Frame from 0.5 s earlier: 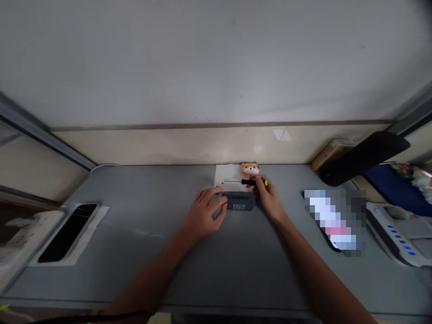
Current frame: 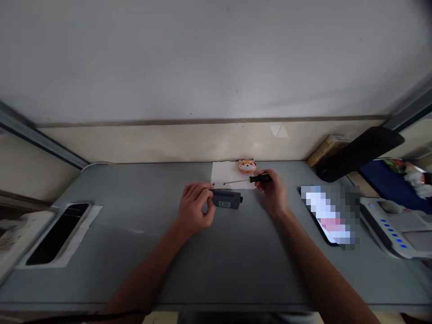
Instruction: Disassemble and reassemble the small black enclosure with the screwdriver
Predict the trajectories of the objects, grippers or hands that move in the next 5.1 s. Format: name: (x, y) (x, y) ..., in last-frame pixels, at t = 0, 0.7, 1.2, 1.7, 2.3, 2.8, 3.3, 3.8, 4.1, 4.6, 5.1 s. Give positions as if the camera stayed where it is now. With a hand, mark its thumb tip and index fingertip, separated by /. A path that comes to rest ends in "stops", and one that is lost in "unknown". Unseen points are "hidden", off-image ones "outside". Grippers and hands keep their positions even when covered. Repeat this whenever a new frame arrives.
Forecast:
black and yellow screwdriver: (257, 178) (266, 184) (256, 179) (239, 184) (249, 180) (251, 180) (261, 177) (257, 186) (256, 187) (244, 183) (262, 181)
black enclosure cover: (227, 199) (230, 200) (231, 199) (232, 198) (234, 205) (234, 208) (237, 206) (236, 203) (236, 202) (235, 202) (231, 201)
tiny black screw: (214, 184) (214, 184) (214, 184) (214, 184) (214, 184) (214, 184) (214, 184) (214, 184) (214, 184) (214, 184) (228, 185)
left hand: (208, 198)/(214, 201) (225, 202)/(235, 199) (227, 204)/(237, 201) (217, 206)/(231, 197) (220, 200)/(223, 196) (227, 221)/(230, 195) (222, 197)/(223, 207) (213, 194)/(220, 193) (213, 198)/(223, 200) (212, 201)/(224, 201) (207, 196)/(218, 196)
right hand: (267, 168)/(259, 175) (275, 169)/(269, 178) (265, 169)/(257, 176) (243, 180)/(238, 182) (257, 172)/(249, 177) (259, 170)/(252, 176) (272, 169)/(264, 175) (264, 177)/(259, 182) (263, 178)/(258, 183) (247, 176)/(242, 180) (271, 172)/(265, 178)

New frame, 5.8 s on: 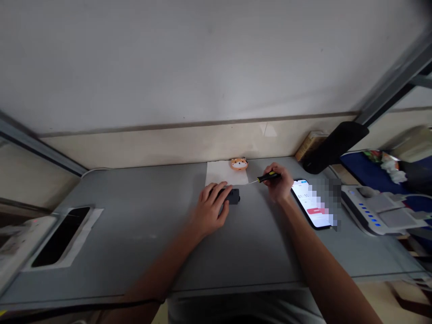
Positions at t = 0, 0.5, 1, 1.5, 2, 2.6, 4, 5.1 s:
black and yellow screwdriver: (266, 177) (266, 178) (277, 171) (277, 172) (281, 169) (263, 206) (260, 207) (258, 208)
left hand: (224, 201)/(234, 187) (223, 202)/(235, 191) (225, 205)/(237, 192) (223, 206)/(238, 193) (218, 203)/(225, 189) (220, 194)/(221, 189) (217, 196)/(224, 194) (219, 198)/(225, 196)
right hand: (273, 168)/(271, 173) (274, 169)/(270, 173) (283, 167)/(283, 169) (282, 167)/(282, 170) (287, 164)/(286, 168) (264, 191)/(264, 207) (260, 194)/(264, 210) (261, 196)/(263, 212)

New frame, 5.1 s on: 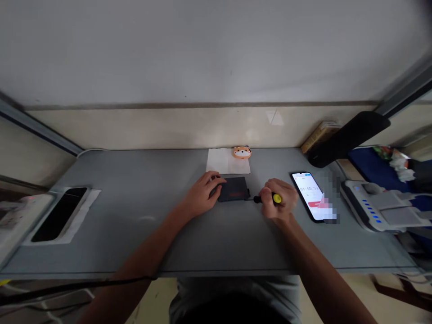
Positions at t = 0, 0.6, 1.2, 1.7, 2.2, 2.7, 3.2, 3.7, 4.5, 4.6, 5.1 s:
black and yellow screwdriver: (261, 199) (242, 203) (256, 191) (264, 177) (265, 177) (266, 178) (263, 180) (263, 181) (257, 183) (256, 184) (256, 194)
black enclosure cover: (233, 189) (233, 188) (233, 188) (232, 188) (232, 188) (232, 188) (232, 188) (233, 188) (220, 198) stops
left hand: (219, 186)/(226, 184) (220, 187)/(227, 185) (228, 198)/(227, 197) (218, 181)/(220, 186) (219, 163)/(217, 167) (211, 168)/(213, 167) (205, 170)/(210, 170) (229, 191)/(227, 180) (217, 181)/(228, 184) (218, 180)/(227, 184) (220, 178)/(225, 181)
right hand: (264, 186)/(265, 203) (247, 194)/(244, 207) (268, 178)/(256, 190) (278, 164)/(267, 174) (279, 166)/(270, 172) (281, 165)/(270, 175) (278, 166)/(268, 177) (278, 171)/(267, 179) (267, 171)/(260, 181) (265, 172)/(258, 182) (262, 178)/(257, 191)

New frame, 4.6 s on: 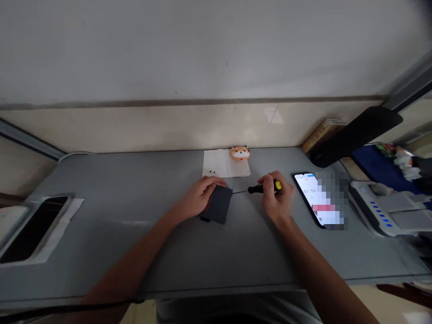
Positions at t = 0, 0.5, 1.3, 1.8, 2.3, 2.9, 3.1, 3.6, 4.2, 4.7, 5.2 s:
black and yellow screwdriver: (257, 189) (257, 200) (253, 201) (258, 198) (270, 185) (268, 185) (271, 184) (277, 187) (266, 199) (268, 198) (241, 205)
black enclosure cover: (217, 204) (219, 204) (220, 206) (222, 203) (218, 205) (214, 202) (214, 202) (220, 202) (229, 202) (234, 202) (233, 202)
left hand: (214, 184)/(225, 188) (217, 183)/(222, 186) (224, 198)/(228, 203) (231, 210)/(234, 208) (222, 188)/(221, 192) (213, 165)/(213, 168) (214, 177)/(216, 173) (215, 209)/(215, 191) (222, 218)/(225, 192) (226, 218)/(231, 187) (213, 216)/(227, 188)
right hand: (266, 175)/(259, 186) (263, 182)/(258, 197) (258, 183)/(255, 198) (266, 179)/(261, 192) (282, 168)/(274, 180) (280, 169)/(271, 179) (284, 168)/(274, 178) (289, 172)/(282, 183) (277, 184)/(270, 197) (284, 183)/(272, 196) (248, 196)/(245, 207)

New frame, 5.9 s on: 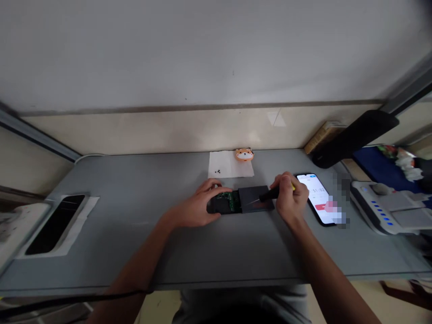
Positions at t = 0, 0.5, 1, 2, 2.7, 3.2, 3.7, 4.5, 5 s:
black and yellow screwdriver: (268, 195) (269, 201) (271, 205) (265, 182) (251, 181) (227, 181) (231, 180) (264, 165) (287, 160)
black enclosure cover: (256, 199) (261, 195) (261, 194) (265, 199) stops
left hand: (216, 213)/(232, 192) (225, 212)/(236, 196) (228, 212)/(239, 197) (228, 174)/(227, 177) (221, 182)/(223, 187) (218, 189)/(219, 196) (216, 191)/(217, 197) (216, 183)/(219, 185) (234, 170)/(233, 173)
right hand: (282, 173)/(272, 192) (282, 181)/(271, 198) (281, 189)/(272, 205) (281, 163)/(268, 179) (263, 162)/(256, 178) (231, 164)/(232, 180) (236, 165)/(235, 182) (284, 147)/(269, 162) (309, 152)/(294, 159)

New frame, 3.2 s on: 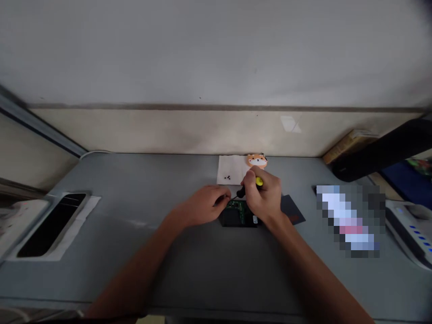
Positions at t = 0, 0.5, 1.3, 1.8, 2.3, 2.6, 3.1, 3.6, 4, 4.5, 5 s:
black and yellow screwdriver: (242, 192) (247, 191) (286, 176) (310, 172) (325, 172) (322, 169) (293, 179) (283, 192) (279, 189) (278, 187) (275, 187)
black enclosure cover: (289, 211) (289, 211) (289, 211) (289, 211) (289, 211) (289, 211) (289, 211) (279, 210) (274, 204) (272, 201) (271, 202)
black enclosure base tray: (238, 214) (238, 215) (238, 214) (238, 214) (241, 215) (241, 211) (241, 207) (244, 202) (244, 202) (235, 203) (235, 203)
green circuit board: (240, 211) (240, 211) (240, 211) (240, 211) (243, 215) (242, 210) (242, 206) (258, 249) (256, 237) stops
left hand: (228, 198)/(229, 206) (226, 200)/(226, 207) (227, 191)/(229, 194) (246, 178)/(244, 181) (245, 224)/(250, 199) (239, 221)/(249, 198) (243, 214)/(250, 193) (269, 267)/(267, 237) (252, 233)/(253, 213) (220, 194)/(224, 197) (220, 193)/(224, 197)
right hand: (248, 172)/(248, 191) (255, 174)/(251, 194) (312, 158)/(292, 173) (339, 164)/(320, 171) (355, 159)/(336, 168) (349, 149)/(327, 167) (277, 180)/(278, 180) (272, 208)/(273, 199) (268, 202)/(270, 195) (267, 197)/(268, 192) (266, 197)/(266, 190)

